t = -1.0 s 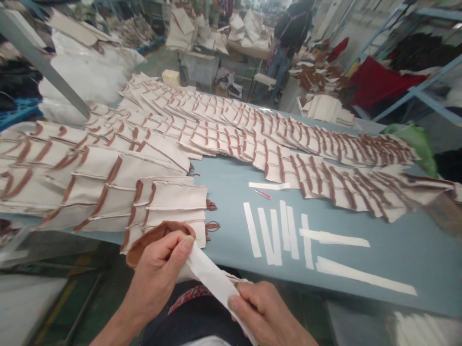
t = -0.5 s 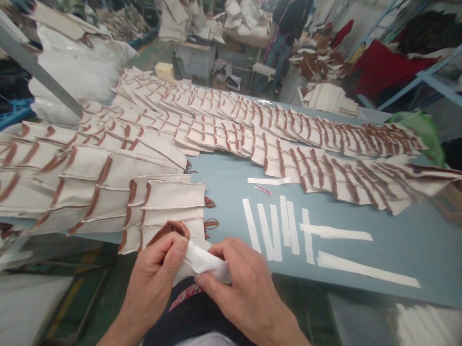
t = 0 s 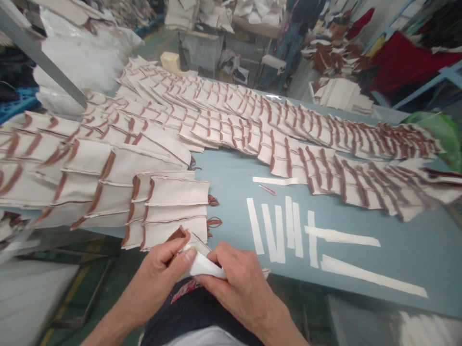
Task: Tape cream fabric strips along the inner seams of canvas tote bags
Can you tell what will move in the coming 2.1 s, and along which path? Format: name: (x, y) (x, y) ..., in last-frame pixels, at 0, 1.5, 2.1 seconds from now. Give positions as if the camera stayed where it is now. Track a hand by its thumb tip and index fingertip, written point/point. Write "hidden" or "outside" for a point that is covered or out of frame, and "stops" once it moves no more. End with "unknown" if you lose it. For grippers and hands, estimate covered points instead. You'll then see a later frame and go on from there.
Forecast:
cream canvas tote bag with brown trim: (191, 255) (178, 260) (179, 266)
cream fabric strip: (207, 266) (202, 281) (216, 294)
left hand: (197, 249)/(190, 272) (193, 267)/(186, 302) (199, 274)/(192, 307)
right hand: (195, 269)/(206, 273) (199, 291)/(213, 296) (210, 286)/(237, 292)

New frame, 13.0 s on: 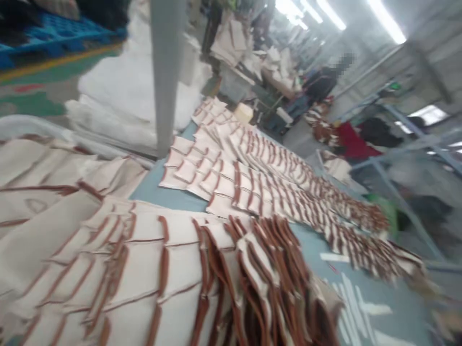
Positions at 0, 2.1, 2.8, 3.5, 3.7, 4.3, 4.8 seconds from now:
cream canvas tote bag with brown trim: hidden (341, 334) outside outside outside outside outside

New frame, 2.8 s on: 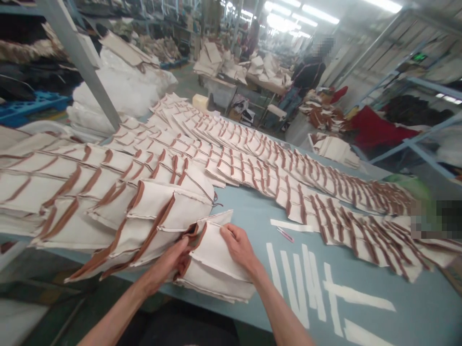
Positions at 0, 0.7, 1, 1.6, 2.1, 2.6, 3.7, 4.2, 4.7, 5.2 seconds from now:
cream canvas tote bag with brown trim: (215, 258) (265, 287) (278, 307) outside outside outside outside outside outside outside
right hand: (220, 229)/(224, 241) (281, 260)/(273, 273) (298, 276)/(287, 289) unknown

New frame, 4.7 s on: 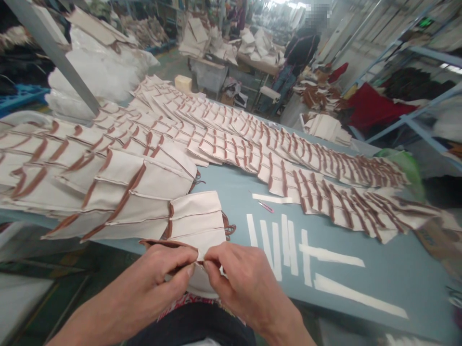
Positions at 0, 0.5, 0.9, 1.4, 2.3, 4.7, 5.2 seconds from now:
cream canvas tote bag with brown trim: (196, 277) (198, 281) (194, 275) (194, 267) (206, 281) hidden (206, 259)
cream fabric strip: (253, 234) (253, 234) (253, 234) (253, 234) (253, 234) (262, 224) (234, 220)
right hand: (210, 259)/(207, 268) (212, 268)/(213, 273) (204, 272)/(213, 271) (192, 257)/(202, 262) (206, 285)/(208, 283) (273, 214)/(259, 226) (235, 227)/(236, 233)

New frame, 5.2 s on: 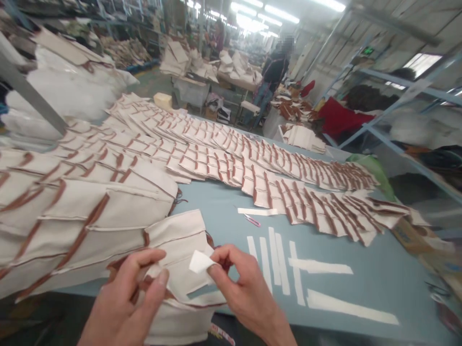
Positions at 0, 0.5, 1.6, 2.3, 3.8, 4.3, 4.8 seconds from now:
cream canvas tote bag with brown trim: (173, 312) outside outside (148, 330) outside (132, 342) (135, 335)
cream fabric strip: (201, 262) (184, 292) (175, 307) (204, 321) (172, 316) (172, 303) (175, 311)
left hand: (162, 272)/(157, 263) (183, 292)/(172, 313) (155, 320)/(144, 324) (138, 293)/(137, 325) (127, 311)/outside (145, 313)/(148, 316) (136, 322)/(143, 334)
right hand: (207, 265)/(209, 272) (183, 293)/(192, 278) (178, 304)/(178, 325) (193, 327)/(205, 344) (152, 310)/(155, 334) (161, 294)/(159, 314) (157, 304)/(166, 309)

